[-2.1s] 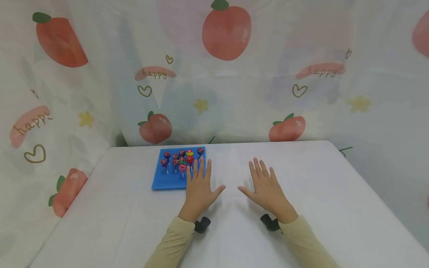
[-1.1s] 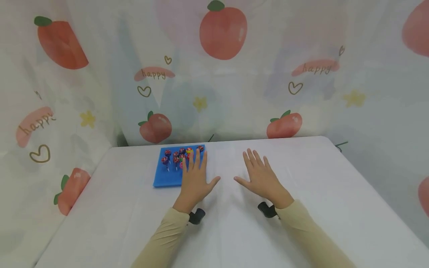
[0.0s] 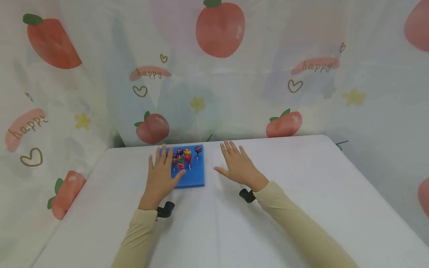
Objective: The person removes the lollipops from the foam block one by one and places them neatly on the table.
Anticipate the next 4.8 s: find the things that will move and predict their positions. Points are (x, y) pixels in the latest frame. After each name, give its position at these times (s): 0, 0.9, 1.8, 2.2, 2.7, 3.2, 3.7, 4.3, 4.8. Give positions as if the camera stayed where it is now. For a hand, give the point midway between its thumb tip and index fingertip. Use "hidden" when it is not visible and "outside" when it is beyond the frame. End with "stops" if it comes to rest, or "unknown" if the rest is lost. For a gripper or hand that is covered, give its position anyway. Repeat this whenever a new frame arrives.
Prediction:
red lollipop: (188, 158) (188, 158) (188, 158) (188, 158) (188, 158) (186, 159) (187, 159) (193, 155) (211, 149)
left hand: (186, 159) (166, 168) (169, 171) stops
right hand: (226, 156) (209, 158) (208, 158) (202, 161) (197, 163) (195, 164) (196, 163) (201, 160) (220, 155)

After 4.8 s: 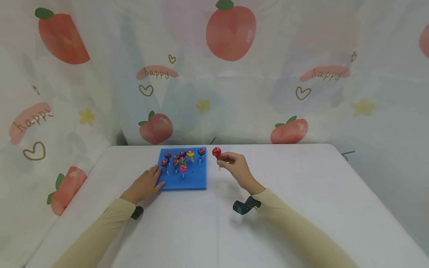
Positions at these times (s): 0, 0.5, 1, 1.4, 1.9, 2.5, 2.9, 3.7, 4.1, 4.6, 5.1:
red lollipop: (217, 152) (232, 151) (235, 157) (228, 160) (227, 163) (227, 162) (227, 164) (225, 165) (227, 164) stops
right hand: (225, 159) (242, 159) (248, 160) (241, 162) (240, 164) (245, 165) (246, 164) (245, 163) (245, 162) (246, 164) (248, 164)

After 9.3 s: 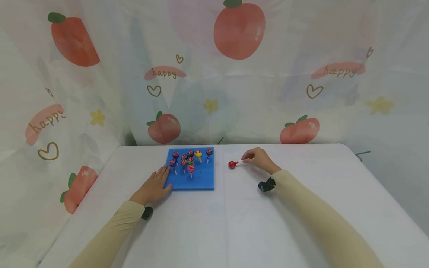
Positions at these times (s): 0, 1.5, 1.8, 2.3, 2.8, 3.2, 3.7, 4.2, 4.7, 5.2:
right hand: (250, 161) (256, 168) (254, 168) (254, 168) (255, 165) (248, 155) (218, 161) (204, 170) (199, 172) (199, 173)

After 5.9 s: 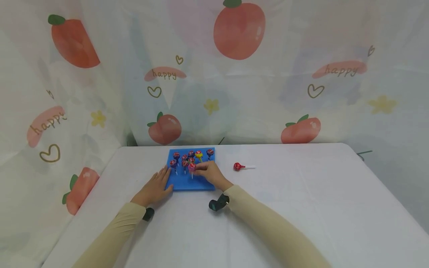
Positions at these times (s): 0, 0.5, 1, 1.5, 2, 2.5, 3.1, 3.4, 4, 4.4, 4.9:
pink lollipop: (192, 167) (208, 157) (234, 153) (243, 165) (240, 173) (237, 176) stops
right hand: (200, 170) (217, 162) (245, 158) (257, 168) (254, 174) (250, 176) (255, 176) stops

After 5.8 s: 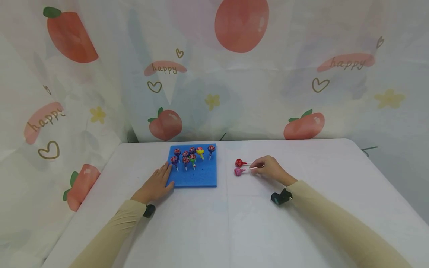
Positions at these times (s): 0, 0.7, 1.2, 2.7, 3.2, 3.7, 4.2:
right hand: (259, 169) (261, 170) (262, 171) (262, 170) (248, 155) (225, 151) (221, 154)

